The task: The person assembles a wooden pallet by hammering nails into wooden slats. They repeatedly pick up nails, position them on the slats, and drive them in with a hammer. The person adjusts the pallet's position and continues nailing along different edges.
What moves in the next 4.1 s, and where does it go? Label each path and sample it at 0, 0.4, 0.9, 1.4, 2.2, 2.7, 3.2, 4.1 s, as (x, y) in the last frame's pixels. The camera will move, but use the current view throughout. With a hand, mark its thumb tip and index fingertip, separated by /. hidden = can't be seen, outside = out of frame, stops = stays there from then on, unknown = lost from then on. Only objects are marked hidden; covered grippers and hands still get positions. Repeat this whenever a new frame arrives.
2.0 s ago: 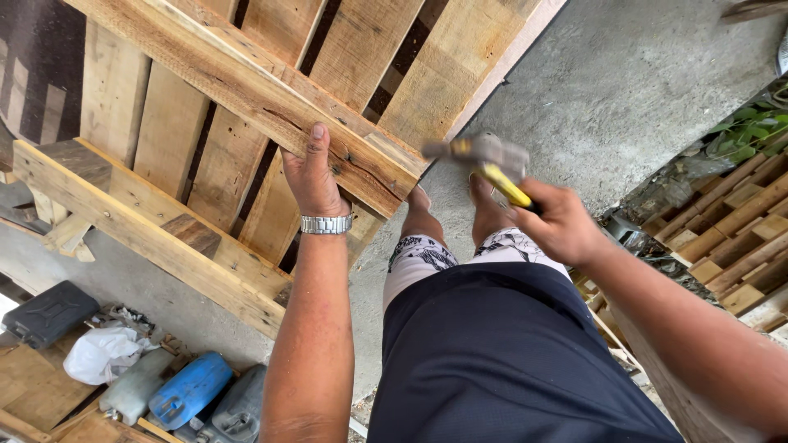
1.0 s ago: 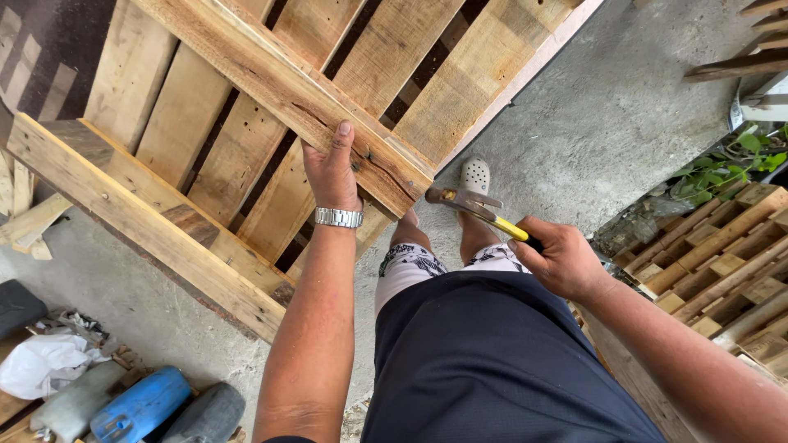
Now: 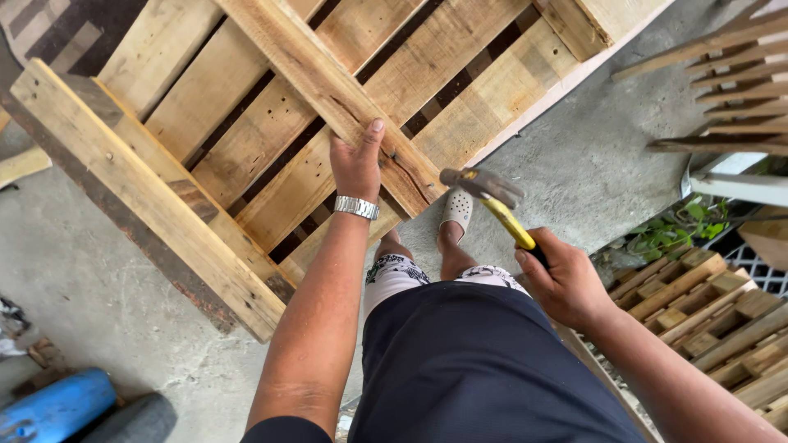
claw hammer with yellow and black handle: (502, 214) (495, 210) (516, 183) (667, 222) (508, 180) (483, 155) (448, 110) (477, 69)
cracked wooden plank: (308, 68) (298, 70) (293, 66) (321, 81) (283, 38) (278, 29) (278, 27) (280, 13)
left hand: (376, 121)/(355, 107) (381, 116)/(370, 108) (379, 115)/(360, 101) (383, 114)/(384, 109) (360, 111)/(334, 112) outside outside outside
right hand: (526, 260)/(530, 254) (518, 251)/(528, 244) (540, 233)/(547, 237) (577, 256)/(571, 246) (526, 221)/(541, 222) (495, 190)/(512, 193) (469, 127)/(482, 130) (512, 87)/(518, 93)

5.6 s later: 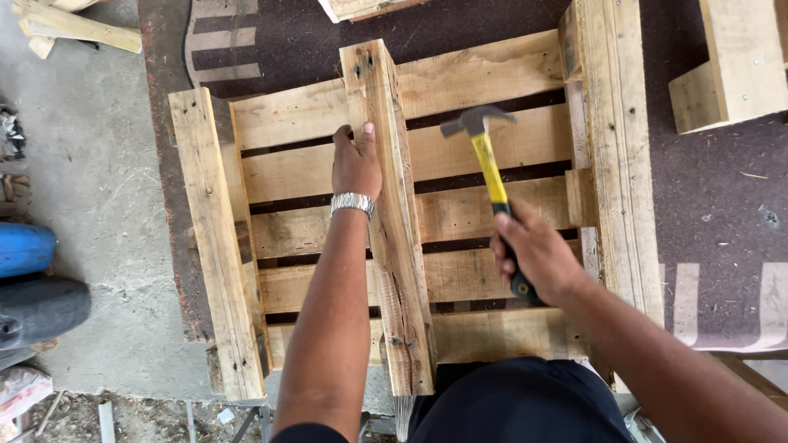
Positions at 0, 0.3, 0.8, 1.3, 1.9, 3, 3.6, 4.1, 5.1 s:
claw hammer with yellow and black handle: (492, 182) (583, 88) (471, 152) (469, 169) (510, 240) (465, 53) (456, 69) (453, 80) (421, 52)
left hand: (365, 124)/(343, 128) (367, 125)/(359, 143) (368, 130)/(359, 147) (368, 129)/(356, 144) (322, 106)/(322, 102) (359, 46)/(362, 42) (371, 45)/(372, 42) (350, 57)/(354, 54) (364, 55)/(363, 57)
right hand: (502, 220)/(492, 216) (536, 122)/(523, 138) (467, 179)/(466, 191) (463, 201)/(465, 213) (514, 270)/(518, 283) (484, 104)/(496, 110) (472, 114)/(487, 119) (467, 120)/(482, 125) (428, 88)/(444, 85)

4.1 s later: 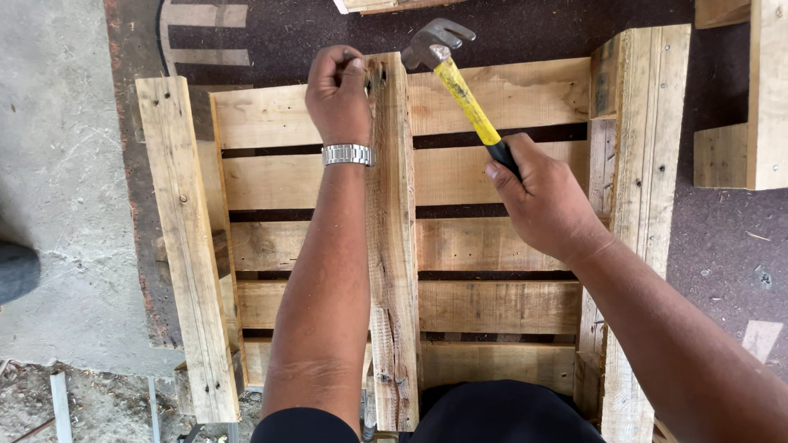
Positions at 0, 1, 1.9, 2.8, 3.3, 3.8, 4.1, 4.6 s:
claw hammer with yellow and black handle: (478, 118) (448, 89) (465, 155) (470, 141) (520, 8) (527, 10) (663, 32) (447, 106)
left hand: (355, 60)/(361, 59) (372, 62)/(372, 66) (364, 124)/(349, 135) (410, 124)/(354, 129) (413, 126)/(355, 124) (408, 128)/(354, 126) (409, 126)/(353, 122) (406, 124)/(348, 118)
right hand: (489, 166)/(503, 172) (452, 133)/(469, 128) (471, 199)/(477, 207) (470, 172)/(473, 188) (507, 82)/(516, 85) (493, 33)/(481, 31) (525, 77)/(522, 78) (500, 108)/(505, 97)

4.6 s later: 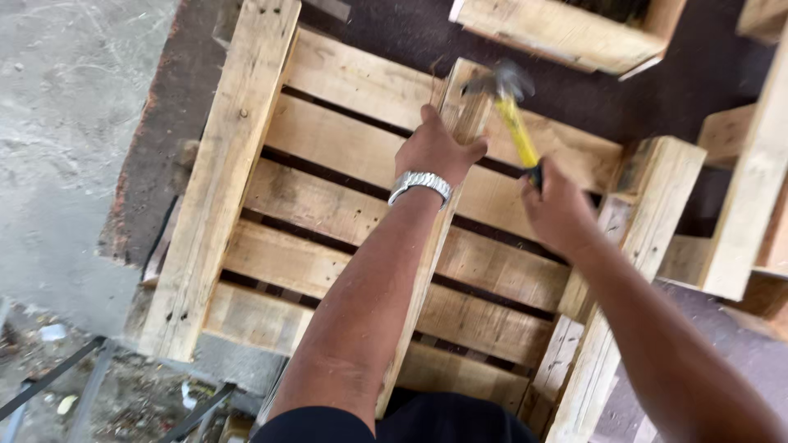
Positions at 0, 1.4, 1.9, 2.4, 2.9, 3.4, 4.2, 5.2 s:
claw hammer with yellow and black handle: (522, 141) (640, 99) (528, 237) (516, 274) (504, 275) (507, 272) (519, 231) (562, 166)
left hand: (486, 141)/(430, 114) (483, 135)/(430, 106) (356, 158)/(360, 152) (400, 147)/(402, 123) (355, 219)/(361, 196) (354, 241)/(363, 226) (336, 236)/(354, 231) (469, 111)/(476, 105)
right hand: (568, 161)/(571, 154) (560, 151)/(574, 145) (522, 275)/(529, 281) (506, 308)/(514, 313) (499, 312)/(504, 313) (497, 310)/(498, 314) (500, 254)/(502, 269) (552, 220)/(552, 223)

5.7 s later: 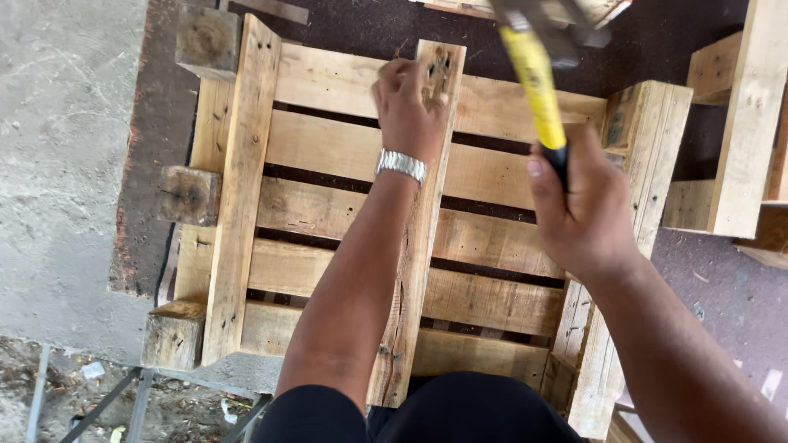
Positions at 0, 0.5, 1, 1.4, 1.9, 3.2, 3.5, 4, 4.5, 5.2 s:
claw hammer with yellow and black handle: (543, 108) (733, 150) (616, 107) (694, 115) (489, 125) (653, 243) (652, 245) (652, 238) stops
bunch of dark nails: hidden hidden hidden hidden hidden hidden hidden outside outside (385, 164)
left hand: (449, 106)/(424, 72) (458, 154)/(394, 113) (457, 153)/(394, 108) (457, 154)/(393, 108) (457, 152)/(398, 104) outside outside outside outside (397, 170)/(388, 169)
right hand: (535, 161)/(541, 159) (581, 137)/(564, 151) (559, 153)/(559, 150) (557, 130)/(580, 98) (528, 160)/(532, 169) (594, 274)/(663, 265) (592, 273)/(658, 270) (593, 270)/(657, 269) (596, 268)/(661, 266) (590, 270)/(654, 268)

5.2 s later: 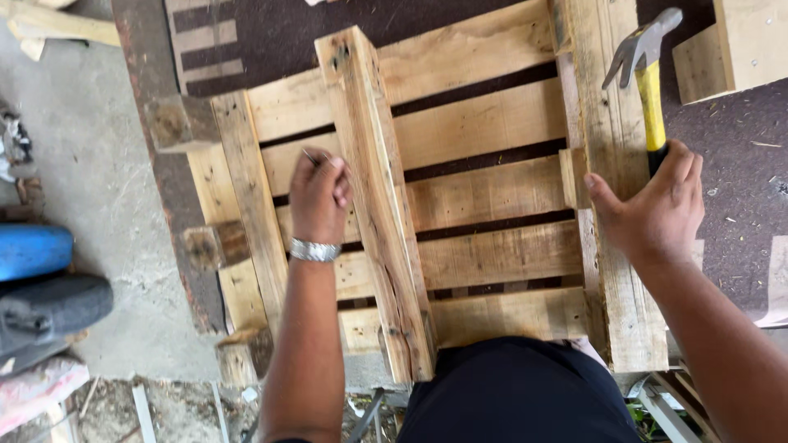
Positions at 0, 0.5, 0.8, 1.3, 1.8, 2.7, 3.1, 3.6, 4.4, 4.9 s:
claw hammer with yellow and black handle: (651, 108) (663, 112) (606, 176) (501, 220) (433, 215) (442, 205) (602, 241) (548, 119) (448, 185) (465, 219)
bunch of dark nails: (320, 160) (340, 215) (341, 200) (367, 204) (371, 203) (349, 286) (353, 288) (355, 304) (347, 254) (361, 236)
left hand: (334, 160)/(325, 163) (347, 218)/(346, 212) (348, 195)/(353, 192) (378, 190)/(372, 184) (380, 189)/(373, 184) (355, 287)/(350, 275) (357, 287)/(360, 286) (341, 294)/(338, 291) (360, 242)/(354, 238) (368, 224)/(361, 219)
right hand: (593, 180)/(671, 149) (630, 181)/(669, 155) (608, 241)/(612, 218) (532, 265)/(533, 252) (464, 243)/(465, 227) (472, 219)/(482, 201) (525, 217)/(505, 178) (501, 189)/(513, 188) (463, 219)/(486, 218) (490, 254)/(513, 253)

